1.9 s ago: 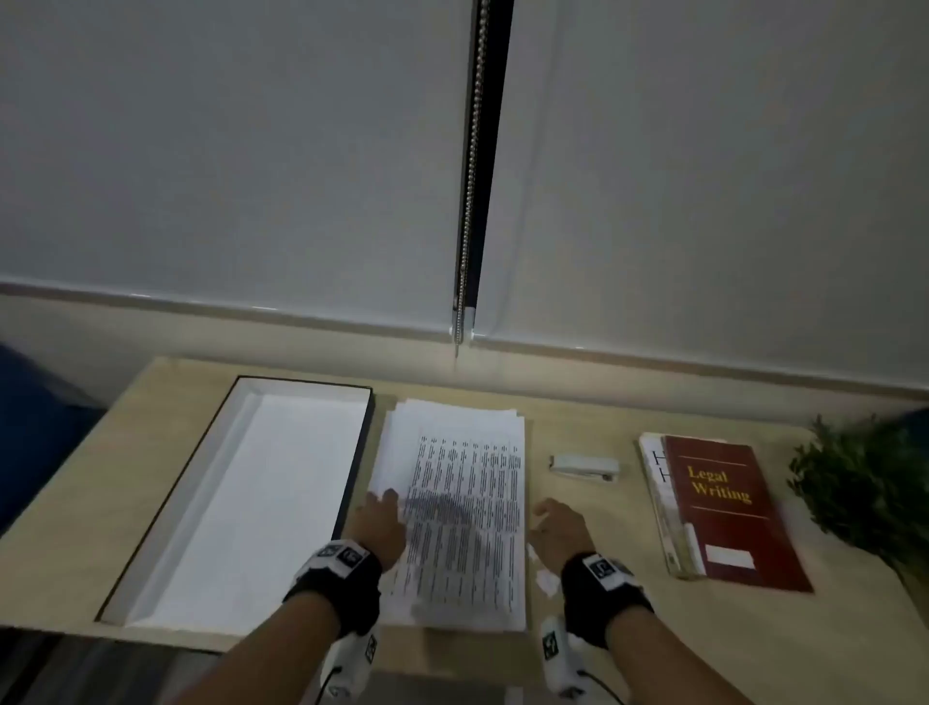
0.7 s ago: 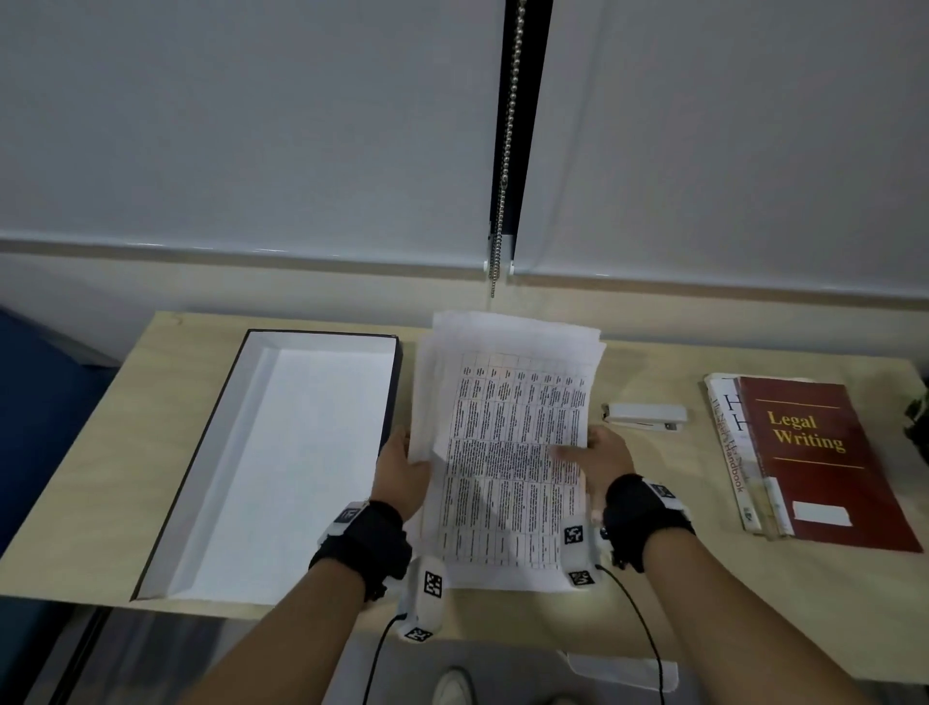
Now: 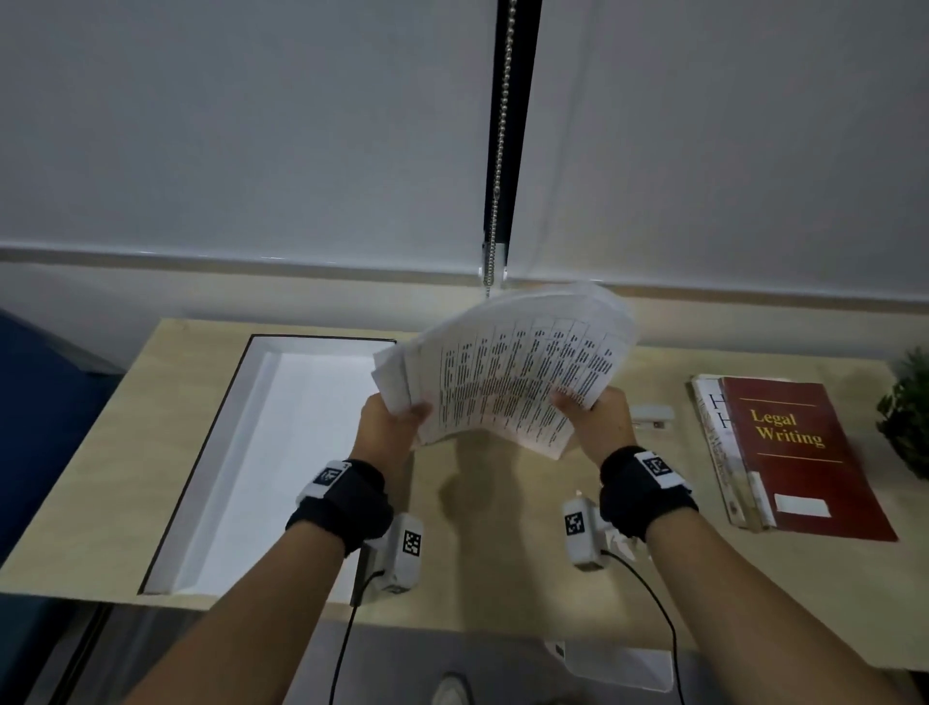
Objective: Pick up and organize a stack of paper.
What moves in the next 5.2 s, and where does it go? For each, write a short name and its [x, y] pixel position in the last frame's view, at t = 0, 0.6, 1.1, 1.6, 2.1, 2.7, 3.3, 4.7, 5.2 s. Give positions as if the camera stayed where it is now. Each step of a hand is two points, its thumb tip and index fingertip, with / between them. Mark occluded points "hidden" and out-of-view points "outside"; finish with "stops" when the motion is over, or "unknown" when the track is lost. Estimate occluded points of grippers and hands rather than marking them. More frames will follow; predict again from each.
stack of printed paper: [505, 371] [463, 312] [490, 363] [511, 337] [516, 378] [496, 354] [521, 315] [516, 300] [504, 329]
left hand: [426, 404]/[431, 388] [406, 368]/[406, 356] [416, 405]/[419, 392] [412, 365]/[412, 351] [420, 403]/[419, 403] [413, 309]/[416, 314] [456, 281]/[409, 250] [432, 274]/[454, 234] [449, 292]/[447, 273]
right hand: [553, 394]/[552, 383] [585, 384]/[594, 378] [580, 407]/[576, 390] [623, 360]/[623, 339] [600, 389]/[600, 382] [624, 323]/[664, 283] [575, 320]/[571, 304] [612, 265]/[582, 223] [553, 315]/[545, 311]

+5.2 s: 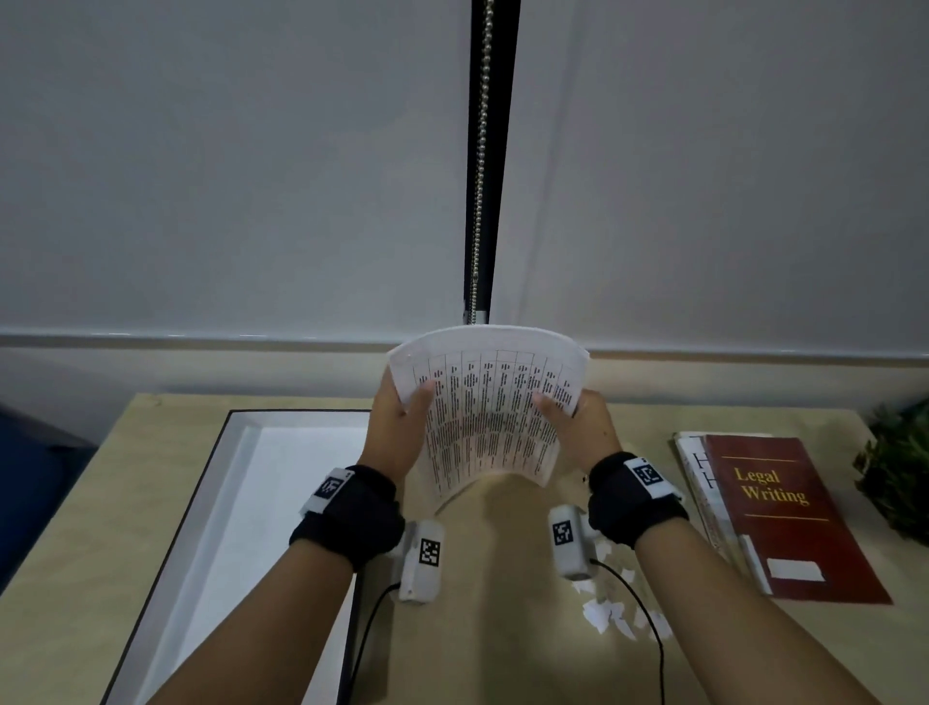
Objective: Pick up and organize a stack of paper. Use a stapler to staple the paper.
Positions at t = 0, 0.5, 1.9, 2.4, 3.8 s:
stack of printed paper: [488, 410] [487, 411] [473, 436] [512, 491] [465, 461]
white stapler: hidden hidden [620, 427] [599, 283] [641, 385]
left hand: [432, 377]/[429, 356] [441, 409]/[442, 404] [412, 399]/[426, 409] [482, 436]/[479, 456] [426, 416]/[423, 428]
right hand: [536, 392]/[527, 389] [533, 415]/[532, 420] [610, 431]/[624, 431] [604, 237]/[607, 252] [640, 356]/[659, 359]

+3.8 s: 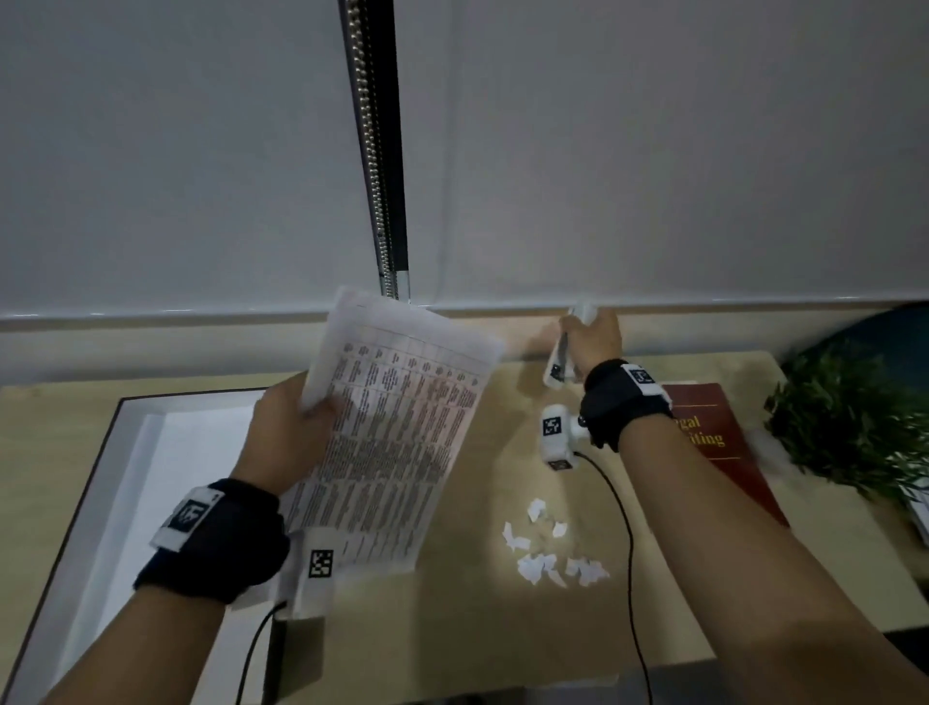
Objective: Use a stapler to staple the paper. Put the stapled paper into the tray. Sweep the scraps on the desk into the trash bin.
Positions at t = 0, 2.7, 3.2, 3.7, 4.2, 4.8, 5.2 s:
stack of printed paper: [389, 436] hidden hidden [212, 559] stops
white stapler: [569, 343] [564, 429] stops
white paper scraps: [549, 555] [549, 555] [549, 555] [549, 555] [549, 555] [569, 555] [571, 556]
white trash bin: hidden [593, 670] [591, 684] [588, 701] outside outside outside

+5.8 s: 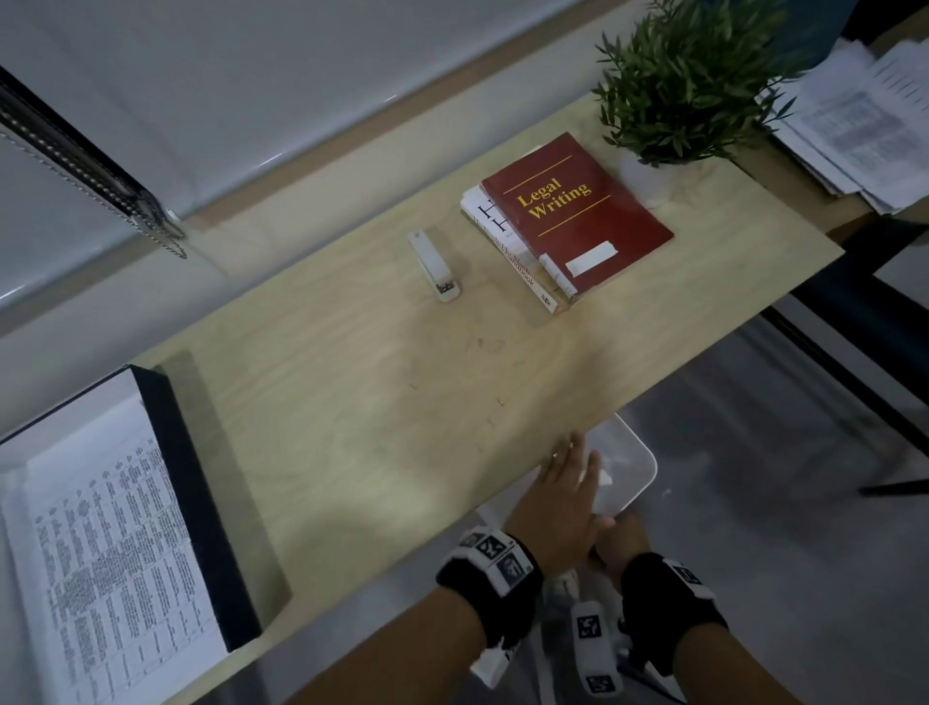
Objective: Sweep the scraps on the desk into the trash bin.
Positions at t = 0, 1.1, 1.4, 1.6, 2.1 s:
white trash bin: [595, 472] [575, 496] [588, 491] stops
left hand: [605, 515]/[588, 451] [526, 402]/[481, 363] [524, 358]/[482, 319] [575, 408]/[538, 355] [537, 428]/[496, 380]
right hand: [588, 527]/[578, 526] [593, 529]/[586, 525] [610, 532]/[600, 524] stops

